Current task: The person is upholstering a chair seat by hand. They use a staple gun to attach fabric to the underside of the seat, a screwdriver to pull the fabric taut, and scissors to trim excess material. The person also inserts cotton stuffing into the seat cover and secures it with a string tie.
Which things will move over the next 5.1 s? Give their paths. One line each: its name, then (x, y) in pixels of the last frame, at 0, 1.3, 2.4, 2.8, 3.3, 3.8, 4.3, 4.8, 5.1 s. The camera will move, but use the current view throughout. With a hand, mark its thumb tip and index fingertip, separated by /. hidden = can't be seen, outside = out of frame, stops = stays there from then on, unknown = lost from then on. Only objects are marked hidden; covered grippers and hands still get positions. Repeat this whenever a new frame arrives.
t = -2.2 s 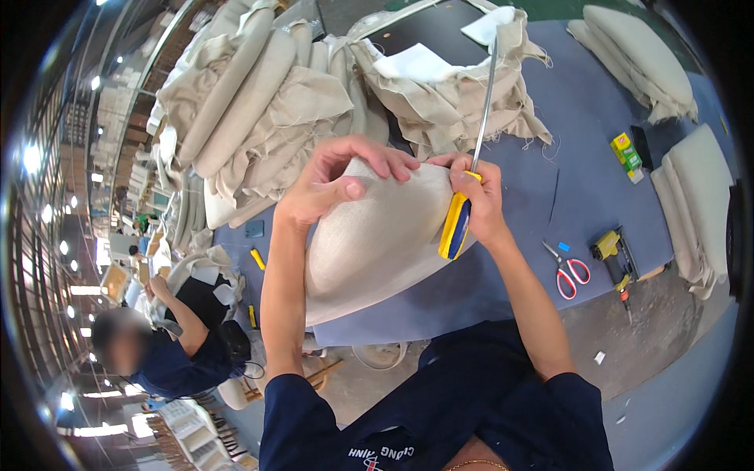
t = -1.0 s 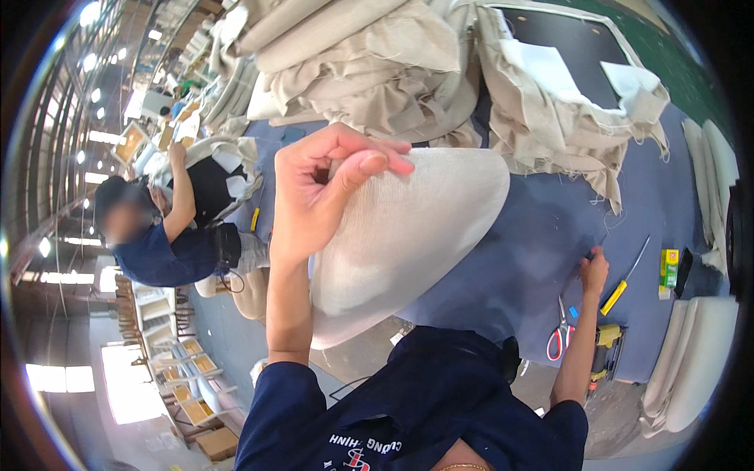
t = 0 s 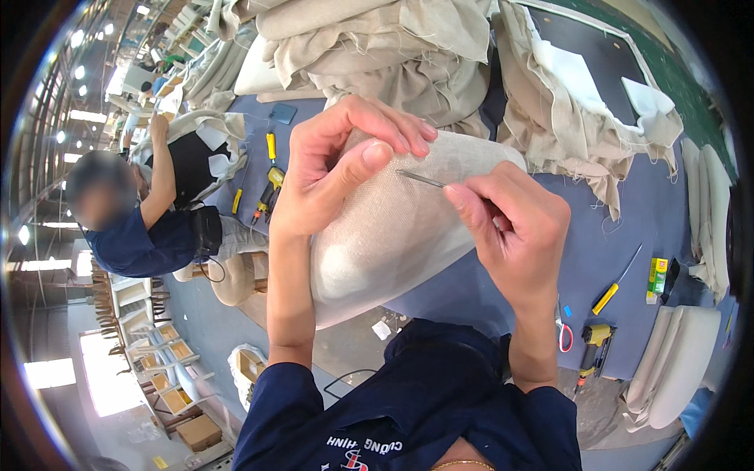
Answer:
beige upholstered chair seat: (395, 230) (374, 246) (387, 268) (425, 267) (396, 251) (356, 251) (358, 264) (384, 277) (395, 273)
long thin metal needle: (426, 181) (455, 170) (550, 279) stops
left hand: (386, 151)/(403, 145) (425, 137)/(438, 130) (407, 195)/(392, 159) (402, 213)/(390, 184) (335, 205)/(319, 179) (236, 219)/(228, 204) (205, 264)/(197, 250) (246, 274)/(239, 243) (267, 278)/(265, 231)
right hand: (444, 191)/(468, 199) (453, 162)/(451, 204) (543, 325)/(549, 312) (426, 414)/(412, 408) (426, 423)/(412, 404) (527, 405)/(502, 400) (537, 374)/(515, 368) (531, 381)/(516, 372) (531, 385)/(516, 377)

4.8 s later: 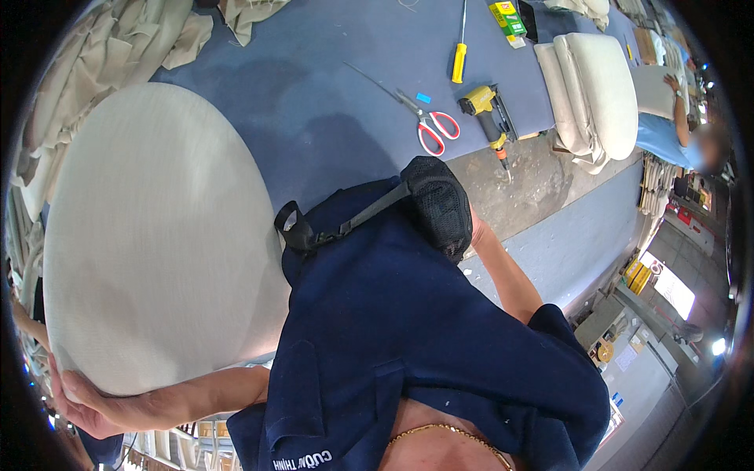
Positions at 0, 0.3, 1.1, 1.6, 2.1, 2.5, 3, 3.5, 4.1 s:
beige upholstered chair seat: (163, 241) (149, 233) (153, 246) (126, 356) (139, 271) (123, 232) (142, 196) (118, 216) (119, 151)
left hand: (64, 380)/(55, 356) (60, 371)/(42, 332) (75, 355)/(66, 357) (69, 283)/(41, 306) unknown
right hand: (448, 189)/(425, 192) (451, 193)/(426, 197) (453, 177)/(424, 180) (434, 140)/(419, 136) (417, 116)/(409, 116) (418, 116)/(414, 119) (432, 126)/(430, 130) (393, 15)/(382, 6) (442, 72)/(458, 62)

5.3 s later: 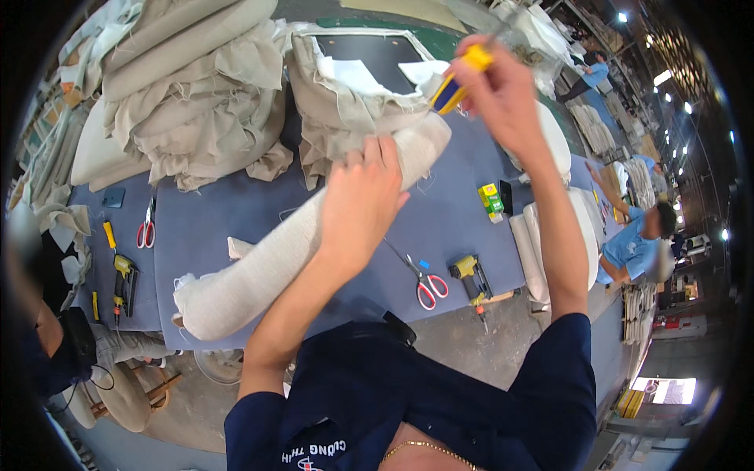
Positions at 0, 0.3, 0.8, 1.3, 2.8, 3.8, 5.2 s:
beige upholstered chair seat: (309, 233) (318, 245) (280, 228) (231, 273) (237, 272) (299, 367) (319, 329)
yellow and blue screwdriver: (474, 65) (492, 88) (452, 146) (397, 108) (420, 225) (459, 241) (426, 231)
left hand: (397, 198)/(379, 152) (406, 220)/(394, 168) (297, 247)/(260, 173) (267, 300)/(217, 259) (297, 254)/(280, 256) (361, 437)/(326, 455) (346, 287)/(341, 263)
right hand: (471, 63)/(469, 56) (488, 83)/(487, 83) (457, 131)/(435, 129) (484, 61)/(436, 45) (412, 217)/(412, 217) (229, 295)/(220, 298) (423, 245)/(429, 226)

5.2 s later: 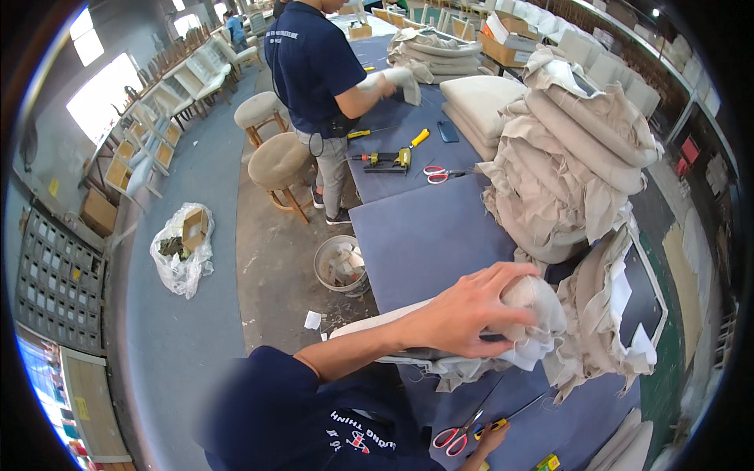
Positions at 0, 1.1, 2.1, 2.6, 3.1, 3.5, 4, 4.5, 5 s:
beige upholstered chair seat: (471, 330) (508, 381) (505, 367) (511, 380) (510, 372) (496, 387) (490, 377) (499, 379) (537, 352)
yellow and blue screwdriver: (504, 420) (524, 431) (504, 418) (475, 385) (480, 394) (473, 406) (524, 416) (494, 423) (494, 423)
left hand: (506, 340)/(530, 327) (525, 371)/(545, 326) (516, 360)/(539, 315) (525, 353)/(540, 349) (524, 358)/(533, 351) (529, 383)/(537, 377) (541, 366)/(546, 362) (553, 371)/(557, 368) (573, 338)/(577, 334)
right hand: (489, 423)/(507, 422) (507, 455)/(527, 448) (498, 451)/(508, 436) (473, 418)/(468, 395) (469, 412)/(464, 407) (483, 413)/(453, 414) (523, 421)/(512, 413) (552, 409)/(570, 396) (583, 335)/(579, 341)

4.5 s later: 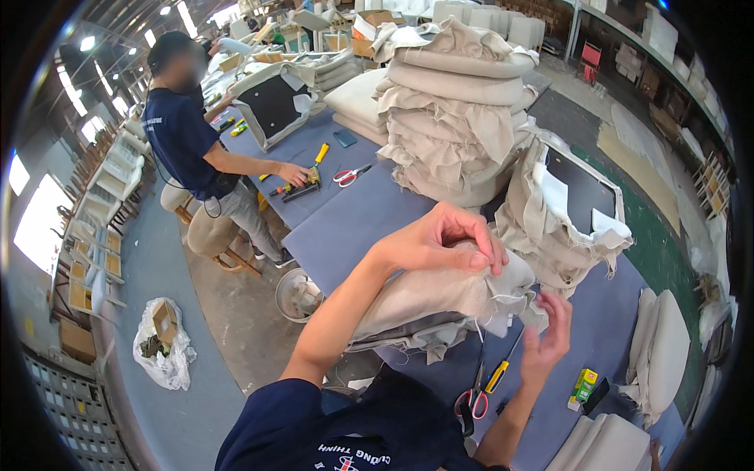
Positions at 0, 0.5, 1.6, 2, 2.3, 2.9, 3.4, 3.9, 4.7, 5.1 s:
beige upholstered chair seat: (430, 300) (460, 262) (476, 231) (416, 258) (401, 261) (411, 276) (457, 282) (453, 266) (424, 288) (464, 309)
left hand: (482, 268)/(486, 265) (490, 232)/(495, 230) (481, 242)/(480, 178) (400, 232)/(407, 206) (371, 225)/(378, 207) (425, 251)/(417, 212) (407, 255)/(399, 210) (402, 208)/(394, 171) (437, 279)/(436, 208) (478, 313)/(483, 230)
right hand: (532, 318)/(544, 298) (503, 228)/(506, 236) (508, 185)/(507, 217) (429, 181)/(434, 214) (400, 184)/(415, 211) (412, 257)/(433, 271) (459, 337)/(470, 329) (486, 385)/(491, 373) (492, 383)/(498, 382) (593, 315)/(586, 329)

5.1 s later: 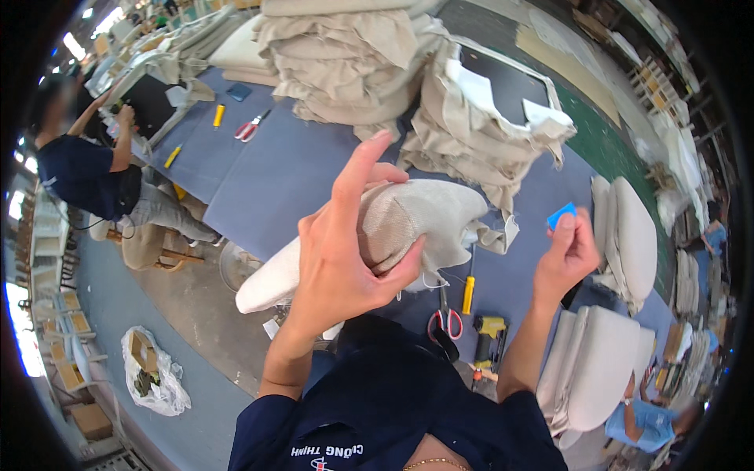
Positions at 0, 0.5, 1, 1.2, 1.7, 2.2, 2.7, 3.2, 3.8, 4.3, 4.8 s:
beige upholstered chair seat: (383, 241) (362, 272) (368, 274) (368, 268) (350, 206) (347, 200) (339, 208) (359, 228) (341, 235) (352, 234) (407, 244)
small blue plastic piece: (562, 217) (461, 272) (472, 283) (459, 286) (511, 245) (517, 262) stops
yellow pneumatic staple gun: (489, 338) (489, 338) (489, 338) (489, 338) (489, 338) (492, 340) (500, 338) (526, 241) (485, 250) (501, 252) (513, 327)
left hand: (406, 240)/(377, 134) (444, 288)/(428, 187) (448, 295)/(447, 220) (441, 302)/(445, 224) (351, 193)/(355, 121) (329, 155)/(340, 97) (345, 160)/(356, 108) (382, 180)/(395, 127) (389, 203)/(410, 150) (405, 212)/(425, 158) (365, 220)/(375, 158)
right hand: (554, 213)/(549, 230) (456, 265)/(474, 273) (461, 278)/(480, 283) (454, 281)/(475, 287) (512, 242)/(514, 254) (496, 334)/(513, 328) (489, 335)/(495, 325) (504, 251)/(502, 226) (491, 259)/(471, 219) (504, 262)/(493, 230) (517, 348)/(518, 306)

